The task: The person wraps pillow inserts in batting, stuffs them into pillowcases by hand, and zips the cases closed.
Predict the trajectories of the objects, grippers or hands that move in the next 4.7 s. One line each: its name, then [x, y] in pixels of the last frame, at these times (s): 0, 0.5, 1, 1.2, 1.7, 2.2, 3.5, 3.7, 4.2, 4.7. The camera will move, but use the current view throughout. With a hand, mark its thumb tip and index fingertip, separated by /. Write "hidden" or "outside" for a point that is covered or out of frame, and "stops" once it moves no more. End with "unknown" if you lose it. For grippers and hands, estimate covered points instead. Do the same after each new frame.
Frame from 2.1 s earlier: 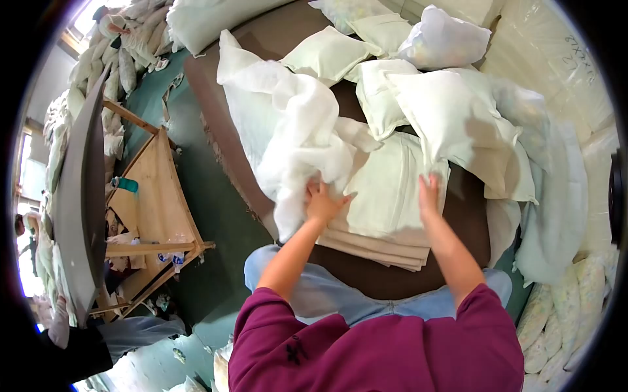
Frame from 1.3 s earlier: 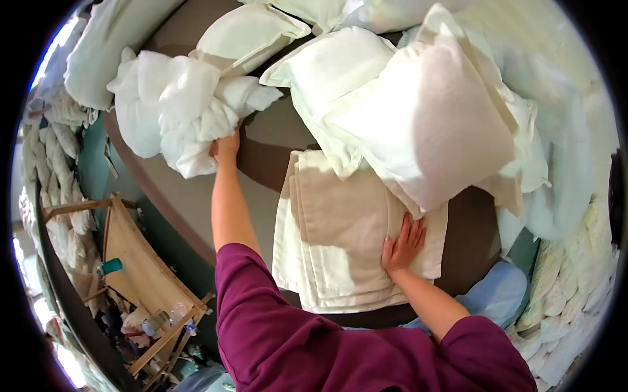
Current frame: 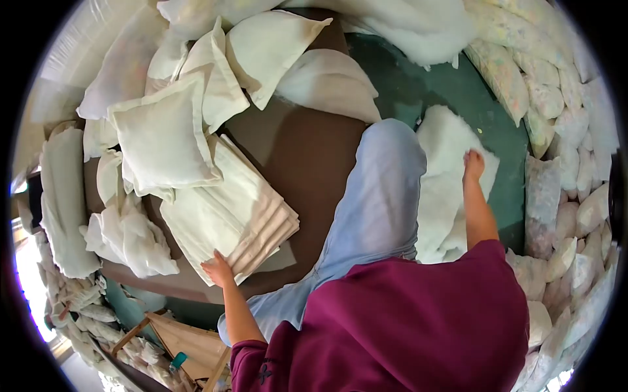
thin white batting sheet: [329, 86] [327, 87] [299, 146] [282, 176] [260, 230] [283, 219] [216, 201] [237, 225] [258, 232] [260, 233]
cream zippered pillowcase: [224, 211] [223, 212] [201, 228] stops
stack of flat cream pillowcases: [234, 220] [232, 220] [201, 245] stops
left hand: [216, 251]/[201, 264] [230, 253]/[216, 259] [241, 245]/[226, 237] [235, 245]/[227, 237] [241, 268]/[204, 272] [269, 260]/[254, 240] [215, 268]/[209, 262] [234, 272]/[229, 268] [275, 289]/[276, 287] [225, 270]/[228, 265]
right hand: [472, 147]/[469, 147] [325, 81]/[329, 49] [258, 224]/[248, 213] [263, 265]/[251, 249] [235, 203]/[219, 189] [281, 254]/[271, 235] [274, 206]/[255, 205] [294, 233]/[282, 218] [217, 188]/[219, 186] [231, 177]/[210, 158]

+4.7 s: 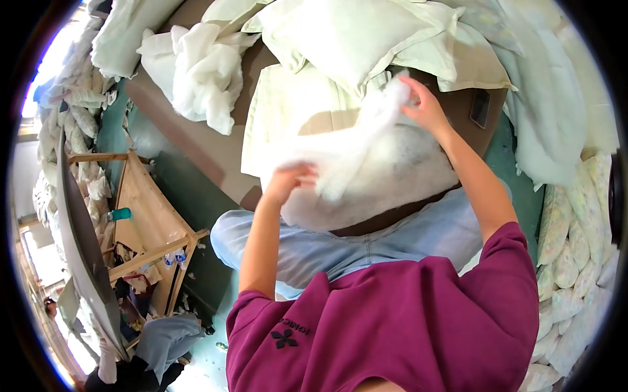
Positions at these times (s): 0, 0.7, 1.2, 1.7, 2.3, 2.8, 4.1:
thin white batting sheet: [368, 167] [327, 108] [299, 135] [299, 127] [306, 120] [289, 141] [326, 120]
left hand: [303, 169]/[308, 167] [246, 121]/[242, 121] [241, 163]/[223, 161] [238, 159]/[241, 160] [272, 182]/[273, 179] [250, 182]/[250, 173] [227, 173]/[229, 169]
right hand: [400, 106]/[399, 77] [333, 39]/[334, 3] [267, 99]/[261, 81] [267, 80]/[266, 76] [269, 37]/[270, 37] [273, 92]/[270, 90] [412, 174]/[413, 164]

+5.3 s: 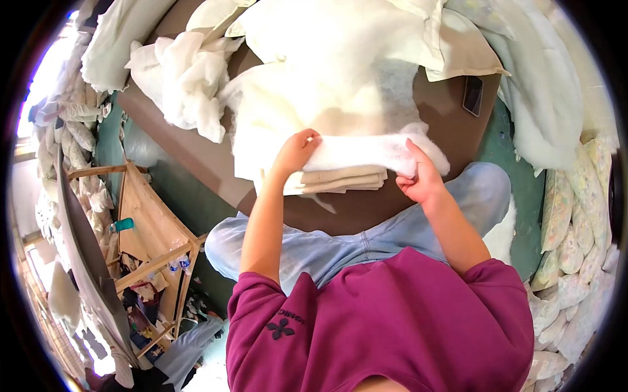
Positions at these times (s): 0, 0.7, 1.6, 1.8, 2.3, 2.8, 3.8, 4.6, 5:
thin white batting sheet: [343, 108] [354, 117] [356, 148] [346, 121] [341, 112] [331, 113] [319, 134] [347, 116] [342, 116]
pillow insert with colorful foam filling: [483, 15] [483, 15] [483, 15] [483, 15] [483, 15] [483, 15] [483, 15] [483, 15] outside
left hand: [319, 144]/[316, 142] [346, 171]/[376, 162] [345, 236]/[340, 232] [356, 233]/[353, 230] [318, 178]/[315, 172] [297, 146]/[294, 146] [267, 236]/[264, 236] [314, 83]/[289, 76] [307, 81]/[286, 75]
right hand: [408, 141]/[405, 147] [395, 185]/[394, 190] [388, 125]/[395, 123] [401, 110]/[407, 106] [325, 157]/[321, 150] [328, 148]/[321, 143] [292, 129]/[292, 111] [461, 8]/[466, 6] outside

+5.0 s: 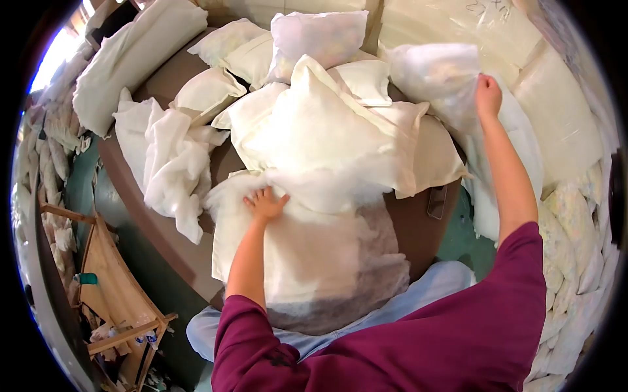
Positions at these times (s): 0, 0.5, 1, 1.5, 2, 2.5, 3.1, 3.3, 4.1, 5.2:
thin white batting sheet: [319, 240] [279, 212] [279, 212] [279, 212] [279, 212] [279, 212] [279, 212] [279, 212] [306, 266] [284, 274]
pillow insert with colorful foam filling: [437, 80] [346, 292] [340, 276] [321, 280] [311, 290] [300, 269] [305, 285] [306, 283] [306, 283] [312, 323]
left hand: [286, 196]/[266, 184] [249, 263]/[257, 260] [293, 283]/[286, 282] [257, 304]/[260, 299] [310, 294]/[304, 270] [309, 244]/[304, 222] [306, 287]/[295, 276] [247, 216]/[241, 211] [213, 311]/[214, 303] [233, 309]/[231, 307]
right hand: [478, 75]/[477, 77] [350, 363]/[343, 355] [388, 266]/[385, 260] [375, 288]/[375, 281] [328, 274]/[330, 252] [308, 236]/[309, 216] [356, 250]/[361, 234] [368, 186]/[373, 165] [397, 291]/[396, 286] [340, 281]/[343, 257]

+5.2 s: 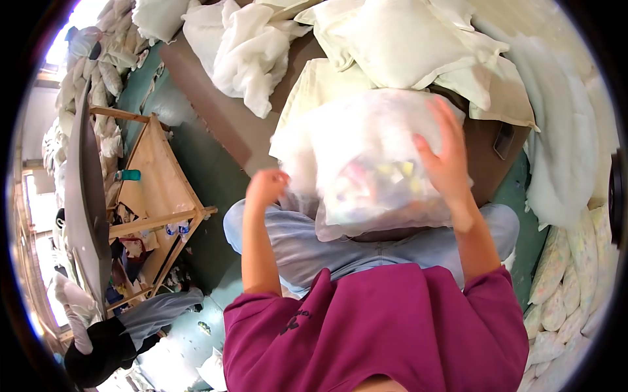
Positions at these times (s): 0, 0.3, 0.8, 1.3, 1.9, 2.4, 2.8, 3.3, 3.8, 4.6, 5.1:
thin white batting sheet: [358, 132] [359, 134] [386, 141] [423, 159] [407, 158] [410, 163] [391, 166] [454, 162] [510, 177] [486, 168] [428, 153]
pillow insert with colorful foam filling: [383, 178] [376, 176] [388, 174] [424, 178] [413, 179] [413, 178] [406, 182] [457, 176] [509, 185] [481, 181] [423, 161]
cream zippered pillowcase: [314, 88] [314, 88] [314, 88] [314, 88] [314, 88] [314, 88] [314, 88] [314, 88] [368, 121] [352, 137] [332, 130]
left hand: [286, 178]/[284, 177] [284, 152]/[276, 135] [326, 143]/[338, 145] [420, 188]/[402, 167] [399, 185]/[390, 166] [423, 196]/[419, 181] [414, 220]/[400, 195] [395, 223]/[394, 202] [371, 181]/[381, 165] [360, 160]/[356, 153] [359, 149]/[354, 142]
right hand: [421, 137]/[430, 107] [375, 177]/[371, 153] [384, 196]/[384, 170] [409, 203]/[404, 184] [440, 132]/[433, 127] [410, 190]/[418, 162] [386, 172]/[406, 144] [473, 170]/[483, 157] [509, 200]/[537, 184] [497, 189]/[512, 159] [436, 165]/[445, 137]

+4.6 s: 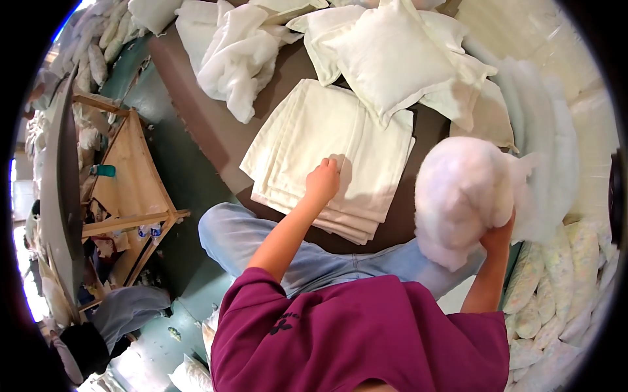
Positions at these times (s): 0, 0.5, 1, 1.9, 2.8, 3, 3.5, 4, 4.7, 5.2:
thin white batting sheet: [466, 191] [412, 175] [345, 159] [367, 166] [362, 192] [373, 195] [384, 180] [448, 233] [363, 182] [365, 194]
pillow insert with colorful foam filling: [461, 204] [409, 185] [350, 173] [368, 180] [356, 207] [367, 207] [362, 205] [427, 237] [334, 176] [340, 175]
cream zippered pillowcase: [334, 152] [313, 144] [280, 129] [274, 117] [264, 126] [262, 126] [289, 132] [428, 147] [429, 158] [433, 155]
left hand: [338, 175]/[335, 167] [338, 164]/[333, 156] [321, 161]/[315, 153] [318, 145]/[328, 143] [326, 181]/[321, 165] [327, 184]/[324, 172] [320, 202]/[332, 188] [382, 251]/[392, 186] [308, 215]/[306, 200] [314, 216]/[287, 196]
right hand: [475, 210]/[491, 183] [417, 186]/[428, 160] [338, 164]/[346, 125] [356, 181]/[339, 158] [335, 176]/[358, 139] [328, 209]/[351, 168] [338, 148]/[363, 123] [460, 158]/[448, 146] [395, 241]/[391, 216] [394, 195]/[388, 159]

